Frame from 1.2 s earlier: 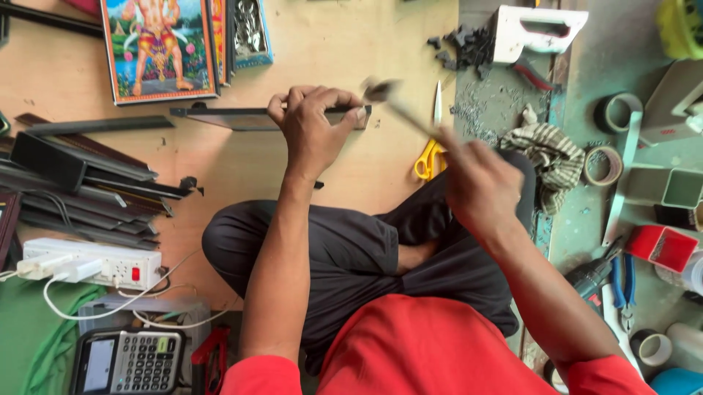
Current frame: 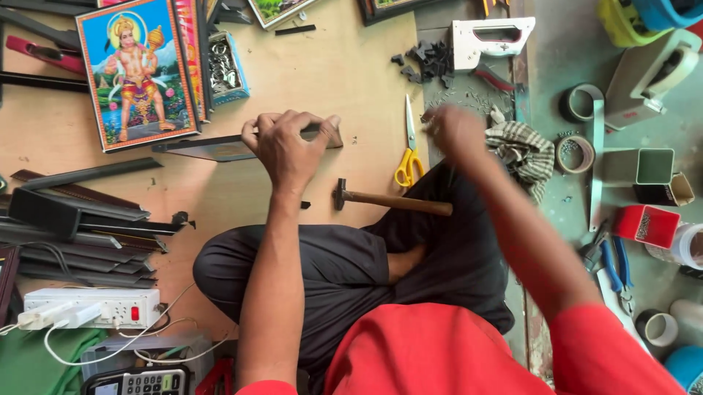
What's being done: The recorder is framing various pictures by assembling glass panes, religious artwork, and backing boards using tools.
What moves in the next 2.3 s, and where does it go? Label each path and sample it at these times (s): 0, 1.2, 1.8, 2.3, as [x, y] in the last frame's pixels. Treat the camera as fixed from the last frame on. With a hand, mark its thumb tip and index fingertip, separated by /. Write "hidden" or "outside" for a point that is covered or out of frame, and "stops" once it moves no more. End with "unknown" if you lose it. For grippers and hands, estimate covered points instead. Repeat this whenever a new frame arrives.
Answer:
black-framed religious picture: [244, 146] [310, 131] [332, 131] [332, 131]
left hand: [337, 118]/[321, 127] [254, 145]/[242, 137] [287, 154]/[283, 143] [288, 155]/[284, 146]
right hand: [424, 136]/[428, 126] [470, 105]/[469, 100] [285, 145]/[281, 138] [284, 152]/[279, 145]

